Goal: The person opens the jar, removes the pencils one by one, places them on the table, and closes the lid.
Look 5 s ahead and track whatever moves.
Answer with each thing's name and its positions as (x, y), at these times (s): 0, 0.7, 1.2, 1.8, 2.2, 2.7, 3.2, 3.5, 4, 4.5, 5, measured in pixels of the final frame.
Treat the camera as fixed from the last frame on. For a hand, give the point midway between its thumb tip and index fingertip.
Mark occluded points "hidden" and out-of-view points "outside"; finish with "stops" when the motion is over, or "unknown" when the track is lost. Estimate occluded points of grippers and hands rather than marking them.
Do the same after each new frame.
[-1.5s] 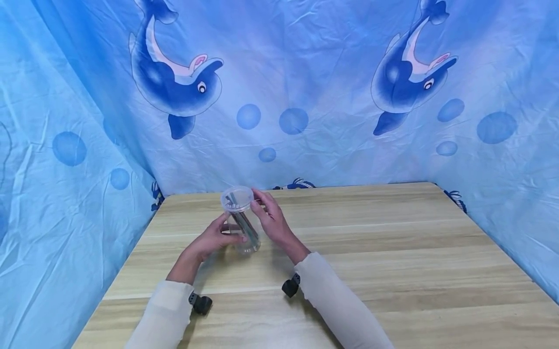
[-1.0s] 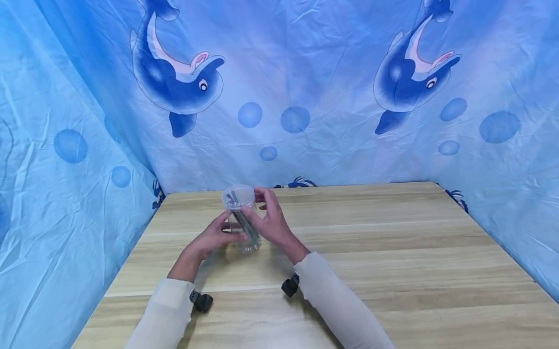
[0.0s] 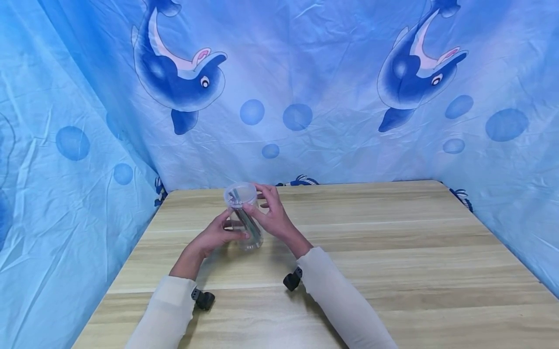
translucent round jar lid: (240, 194) (240, 194) (240, 192) (243, 192) (243, 193) (242, 193) (241, 194) (241, 194) (245, 189) (250, 188) (262, 197)
right hand: (239, 195) (239, 193) (239, 192) (245, 191) (243, 192) (240, 193) (240, 193) (237, 193) (241, 188) (247, 188) (260, 199)

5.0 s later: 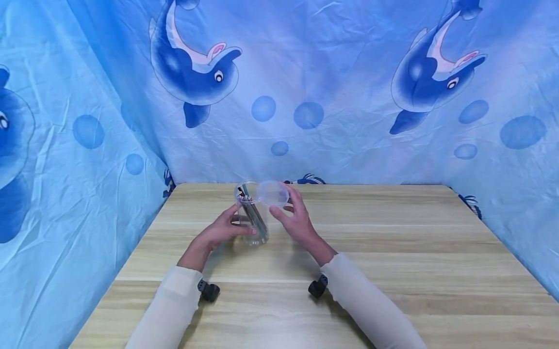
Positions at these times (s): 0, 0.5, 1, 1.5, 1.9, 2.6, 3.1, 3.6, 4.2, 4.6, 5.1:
translucent round jar lid: (273, 194) (281, 200) (277, 223) (270, 246) (269, 248) (269, 257) stops
right hand: (271, 196) (281, 204) (276, 225) (267, 246) (267, 249) (266, 257) (266, 261) (266, 253) (276, 203) (268, 188) (246, 189)

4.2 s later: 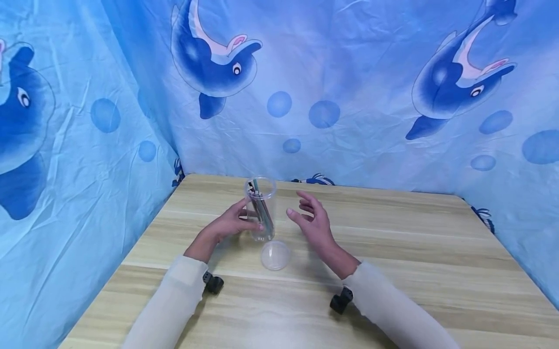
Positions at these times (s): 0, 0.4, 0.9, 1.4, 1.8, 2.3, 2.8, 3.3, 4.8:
right hand: (288, 201) (280, 185) (259, 185) (250, 193) (251, 196) (252, 197) (254, 196) (255, 194) (257, 184)

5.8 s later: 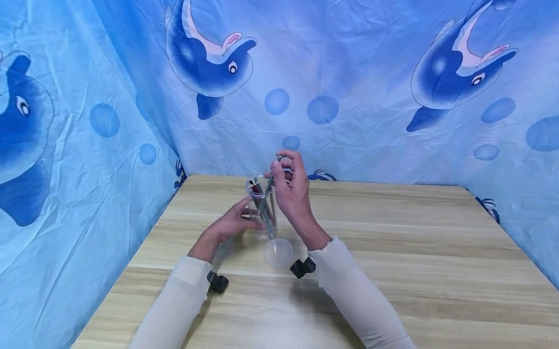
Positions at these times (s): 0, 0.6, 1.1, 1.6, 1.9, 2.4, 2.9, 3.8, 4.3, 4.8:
teal pencil: (270, 185) (270, 186) (271, 186) (275, 180) (283, 168) (297, 161) (309, 197) (309, 235) (309, 243) (307, 247)
right hand: (269, 157) (274, 158) (276, 160) (281, 155) (292, 144) (315, 138) (324, 167) (303, 199) (300, 213) (297, 221)

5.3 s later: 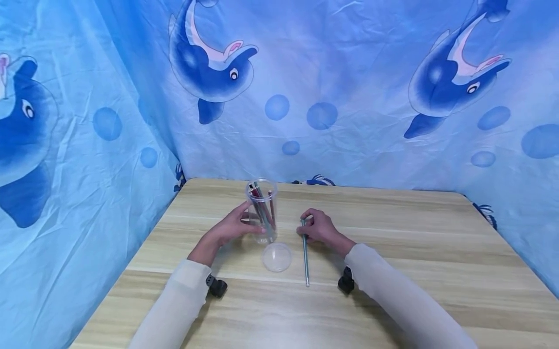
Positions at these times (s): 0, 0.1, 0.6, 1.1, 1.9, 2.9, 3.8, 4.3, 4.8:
right hand: (294, 226) (295, 226) (296, 225) (295, 226) (295, 227) (300, 195) (284, 188) (274, 185) (267, 184)

